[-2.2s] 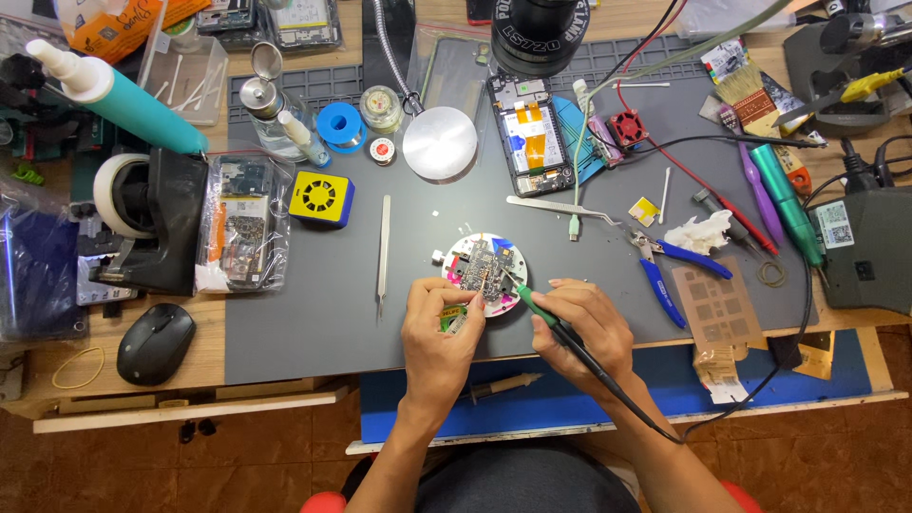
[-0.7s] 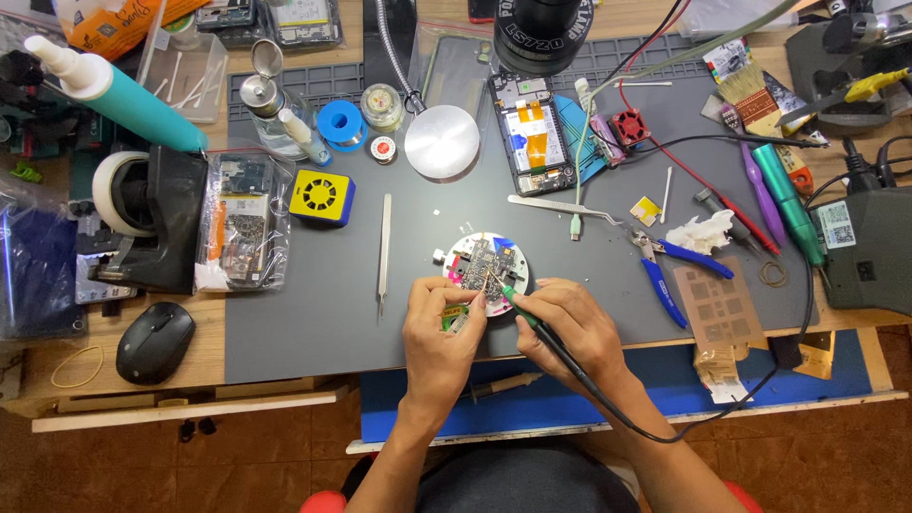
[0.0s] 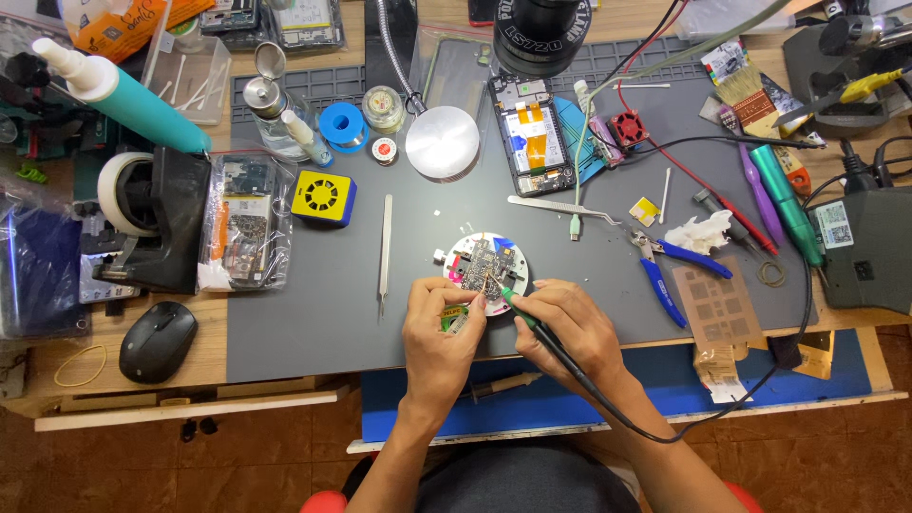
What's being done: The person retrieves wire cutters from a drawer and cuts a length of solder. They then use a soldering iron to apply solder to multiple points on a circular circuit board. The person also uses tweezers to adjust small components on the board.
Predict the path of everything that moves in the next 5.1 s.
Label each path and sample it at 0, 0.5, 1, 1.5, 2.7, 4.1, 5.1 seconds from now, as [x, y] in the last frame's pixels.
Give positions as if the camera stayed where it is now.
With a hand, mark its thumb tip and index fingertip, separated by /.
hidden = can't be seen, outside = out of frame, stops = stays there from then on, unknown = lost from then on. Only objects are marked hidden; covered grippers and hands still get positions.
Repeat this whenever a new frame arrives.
green and black soldering iron: [544, 332] [569, 303] [547, 308] [548, 289] [582, 315] [547, 331] [544, 329]
green desoldering wick spool: [455, 318] [435, 305] [420, 321] [414, 319] [458, 317] stops
left hand: [480, 298]/[475, 297] [463, 289]/[459, 285] [453, 305]/[448, 301] [451, 309]/[449, 307] [483, 299]/[479, 297] stops
right hand: [515, 317]/[518, 304] [550, 301]/[540, 280] [500, 325]/[522, 292] [495, 323]/[519, 274] [553, 301]/[557, 280] [517, 315]/[518, 301] [518, 314]/[517, 298]

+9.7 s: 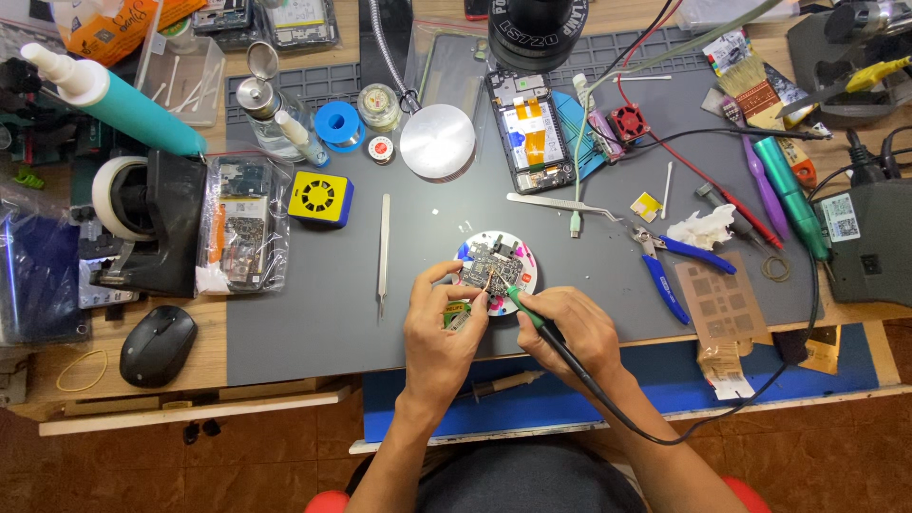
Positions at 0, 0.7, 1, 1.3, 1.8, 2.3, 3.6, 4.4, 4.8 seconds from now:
green and black soldering iron: [547, 329] [546, 329] [546, 330] [546, 330] [547, 329] [567, 304] [569, 270] [583, 319] [585, 307]
green desoldering wick spool: [456, 313] [455, 314] [455, 314] [455, 314] [456, 314] [443, 310] [452, 355] [457, 309] [447, 307]
left hand: [483, 298]/[478, 294] [481, 298]/[477, 294] [481, 297]/[476, 294] [481, 296]/[476, 293] [482, 297]/[478, 294] [473, 296]/[470, 290] [481, 338]/[481, 340] [486, 296]/[481, 289] [474, 287]/[472, 284]
right hand: [518, 315]/[520, 300] [517, 315]/[518, 298] [517, 314]/[517, 299] [517, 313]/[517, 299] [519, 314]/[520, 300] [536, 297]/[543, 270] [545, 283]/[541, 245] [546, 298]/[549, 280] [552, 291]/[552, 269]

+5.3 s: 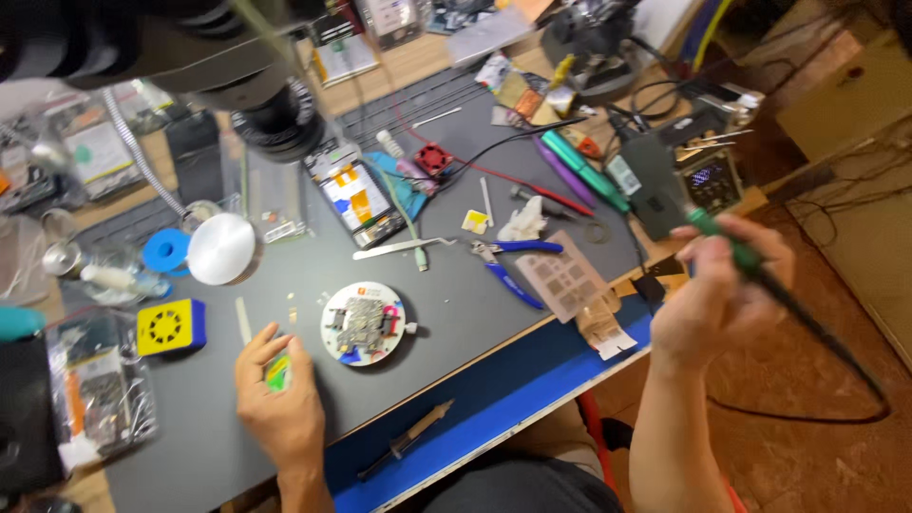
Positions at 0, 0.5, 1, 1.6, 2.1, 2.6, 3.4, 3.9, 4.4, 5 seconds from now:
green and black soldering iron: [750, 264] [827, 135] [764, 130] [764, 130] hidden hidden hidden hidden hidden hidden
green desoldering wick spool: [278, 372] [253, 374] [241, 376] [249, 398] stops
white cotton swab: [486, 201] [486, 201] [486, 201] [477, 190] [418, 265] [412, 273] [399, 281] [210, 225] [6, 165] hidden
left hand: [289, 343]/[284, 340] [265, 353]/[247, 344] [243, 362]/[234, 348] [211, 411]/[209, 404] [387, 360]/[289, 321] [386, 359]/[297, 306] [385, 361]/[297, 311] [146, 439]/[122, 431] stops
right hand: [708, 243]/[710, 230] [798, 123]/[807, 124] [775, 167]/[760, 202] [488, 197]/[499, 203] [422, 272]/[422, 222] [415, 275]/[416, 269] [404, 283]/[401, 277] [124, 359]/[109, 361] [86, 213]/[91, 220] [79, 216]/[102, 221]

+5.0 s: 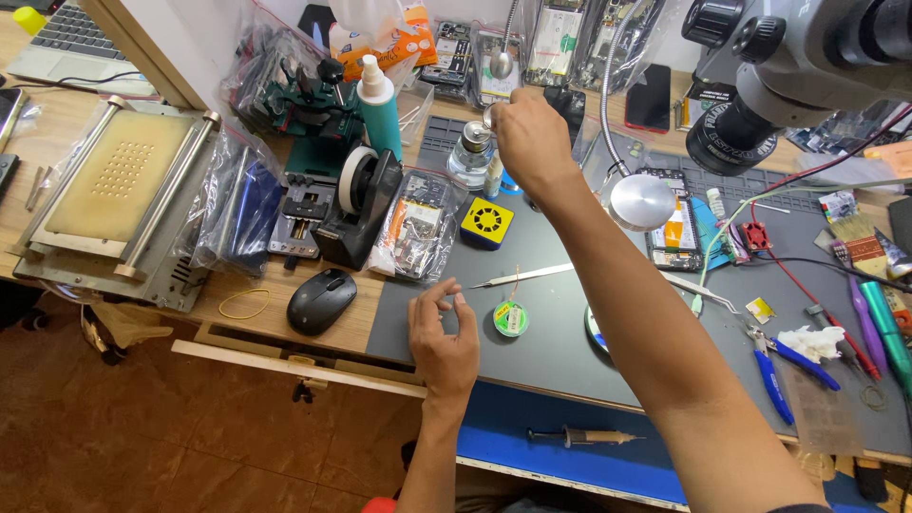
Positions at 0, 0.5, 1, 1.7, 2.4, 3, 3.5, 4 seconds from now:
round white holder with circuit board: [594, 331] [594, 331] [616, 322] [607, 323] stops
left hand: [456, 298]/[454, 282] [445, 300]/[444, 285] [646, 360]/[614, 285] [646, 362]/[616, 288] [648, 357]/[620, 291] stops
right hand: [502, 121]/[505, 132] [518, 249]/[517, 244] [678, 327]/[677, 320] [658, 326]/[659, 324] stops

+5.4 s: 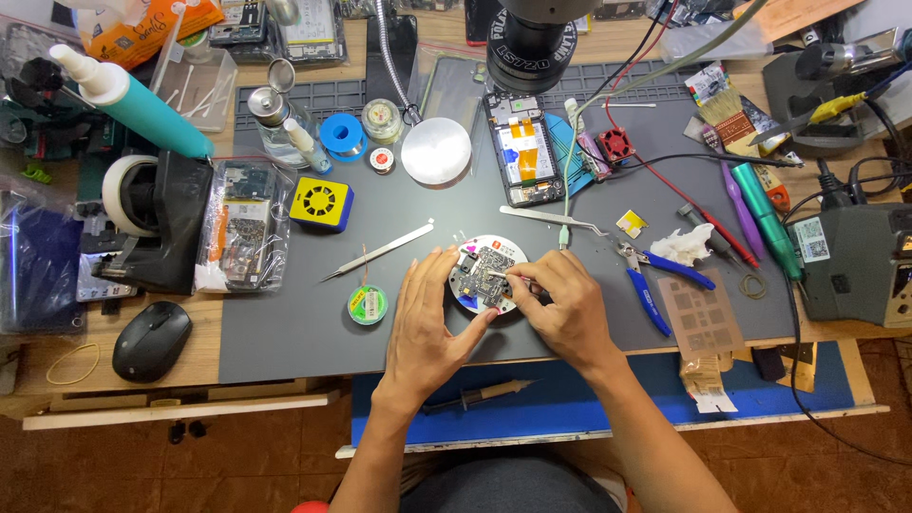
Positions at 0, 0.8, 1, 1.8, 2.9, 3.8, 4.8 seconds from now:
right hand: [509, 277]/[509, 277] [509, 276]/[508, 276] [510, 276]/[508, 276] [512, 274]/[511, 273] [526, 287]/[520, 281] [509, 290]/[500, 284] [510, 291]/[501, 284]

